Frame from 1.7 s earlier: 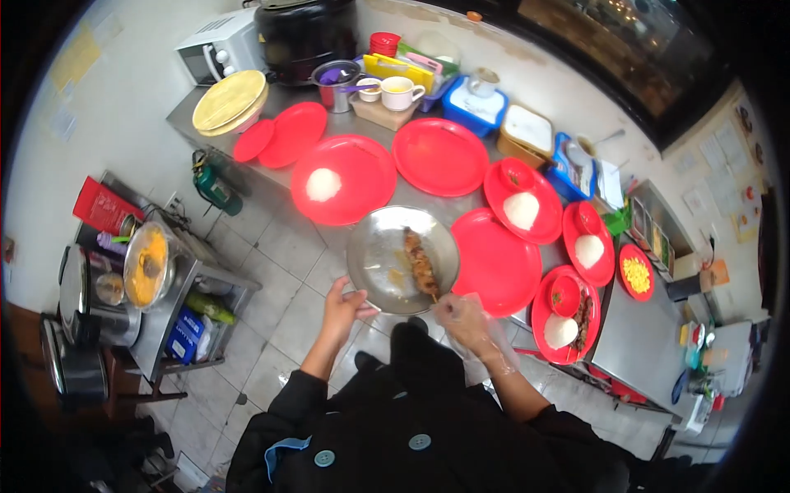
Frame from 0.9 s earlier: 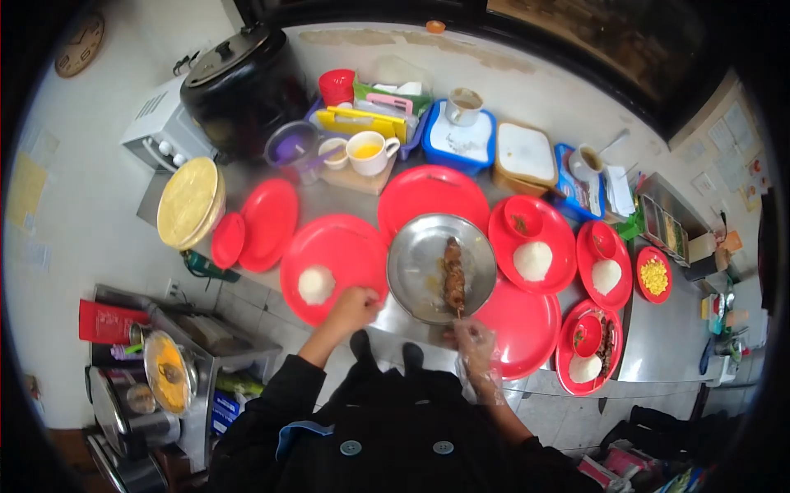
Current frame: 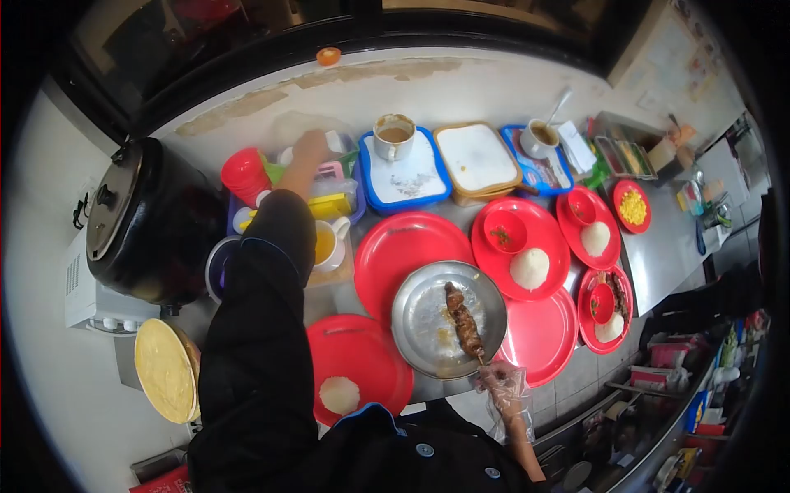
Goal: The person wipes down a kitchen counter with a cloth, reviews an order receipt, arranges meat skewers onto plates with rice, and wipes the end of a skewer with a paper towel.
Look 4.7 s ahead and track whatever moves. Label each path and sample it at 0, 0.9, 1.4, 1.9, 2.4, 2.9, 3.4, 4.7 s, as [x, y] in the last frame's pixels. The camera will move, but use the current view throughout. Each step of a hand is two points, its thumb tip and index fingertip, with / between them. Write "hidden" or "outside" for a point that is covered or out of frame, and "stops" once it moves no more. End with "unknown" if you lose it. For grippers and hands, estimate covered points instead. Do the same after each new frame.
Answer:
round metal plate: [448, 319] [448, 319] [448, 319] [448, 319] [448, 319] [448, 319] [449, 315] outside
grilled meat skewer: [464, 323] [469, 325] [475, 338] [470, 346] [470, 352] [466, 357] [474, 383] outside
white paper towel: [323, 143] [350, 245] [439, 323] [482, 350] [471, 333] [467, 341] [492, 334] outside
left hand: [333, 157]/[322, 145] [325, 226]/[333, 220] [417, 317]/[419, 300] [466, 353]/[483, 341] [453, 344]/[473, 330] [457, 350]/[462, 331] [396, 325]/[397, 321] outside
right hand: [483, 371]/[483, 372] [497, 358]/[490, 371] [497, 366]/[496, 372] [491, 375]/[489, 384] [488, 377]/[486, 387] [488, 388]/[482, 398] [480, 423]/[473, 426] outside

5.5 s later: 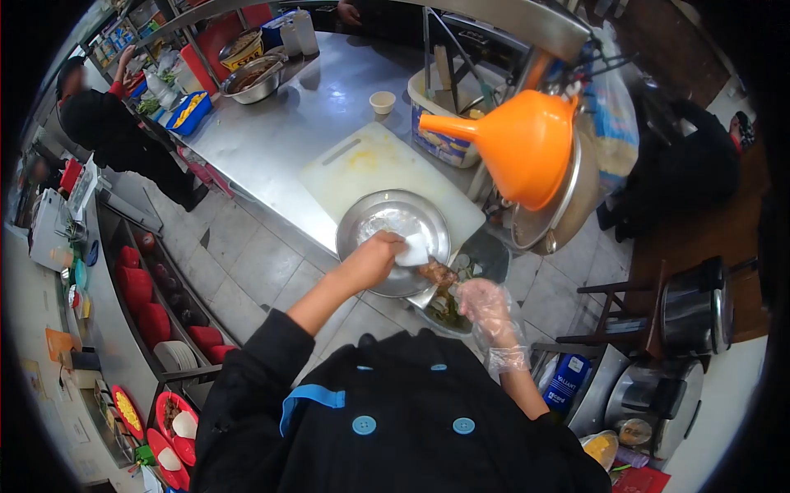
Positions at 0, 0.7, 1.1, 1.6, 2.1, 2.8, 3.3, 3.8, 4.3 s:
grilled meat skewer: [427, 267] [437, 268] [435, 262] [429, 254] [437, 259] [437, 258] [435, 262] [441, 259] [447, 259]
white paper towel: [412, 250] [415, 257] [388, 234] [446, 267] [434, 246] [413, 239] [417, 246] [419, 242] [390, 208]
left hand: [390, 254]/[407, 244] [409, 247]/[417, 243] [370, 225]/[377, 217] [438, 267]/[446, 259] [423, 245]/[422, 240] [402, 232]/[400, 227] [410, 239]/[410, 234] [409, 244]/[410, 237] [391, 214]/[387, 208]
right hand: [467, 287]/[462, 295] [469, 293]/[468, 299] [474, 285]/[475, 286] [465, 284]/[465, 284] [469, 275]/[469, 282] [473, 279]/[474, 287] [472, 279]/[472, 288] [475, 279]/[475, 289] [489, 280]/[490, 282]

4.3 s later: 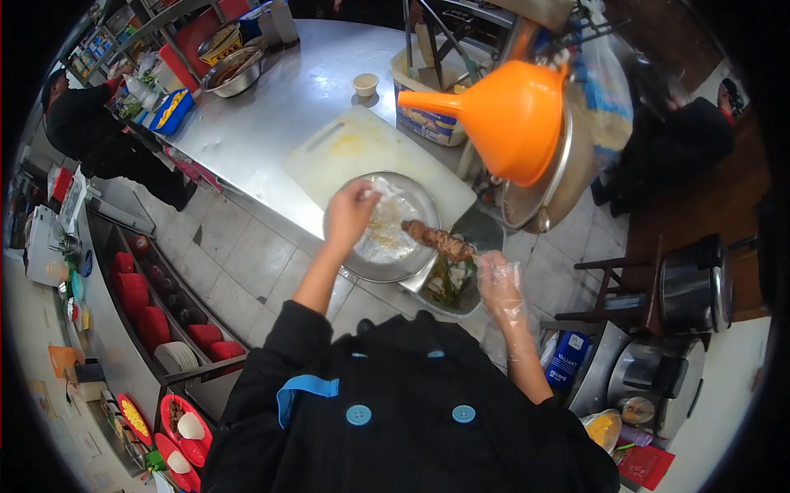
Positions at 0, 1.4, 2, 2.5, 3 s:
grilled meat skewer: [437, 240] [453, 247] [454, 247] [449, 241] [464, 244]
white paper towel: [375, 191] [438, 234] [445, 238] [433, 223] [424, 231]
left hand: [377, 198]/[372, 192] [434, 234]/[428, 227] [441, 237]/[435, 231] [434, 222]/[428, 218] [423, 227]/[415, 219]
right hand: [483, 260]/[483, 262] [482, 260]/[482, 261] [482, 260]/[482, 259] [485, 254]/[485, 258] [506, 258]/[502, 263]

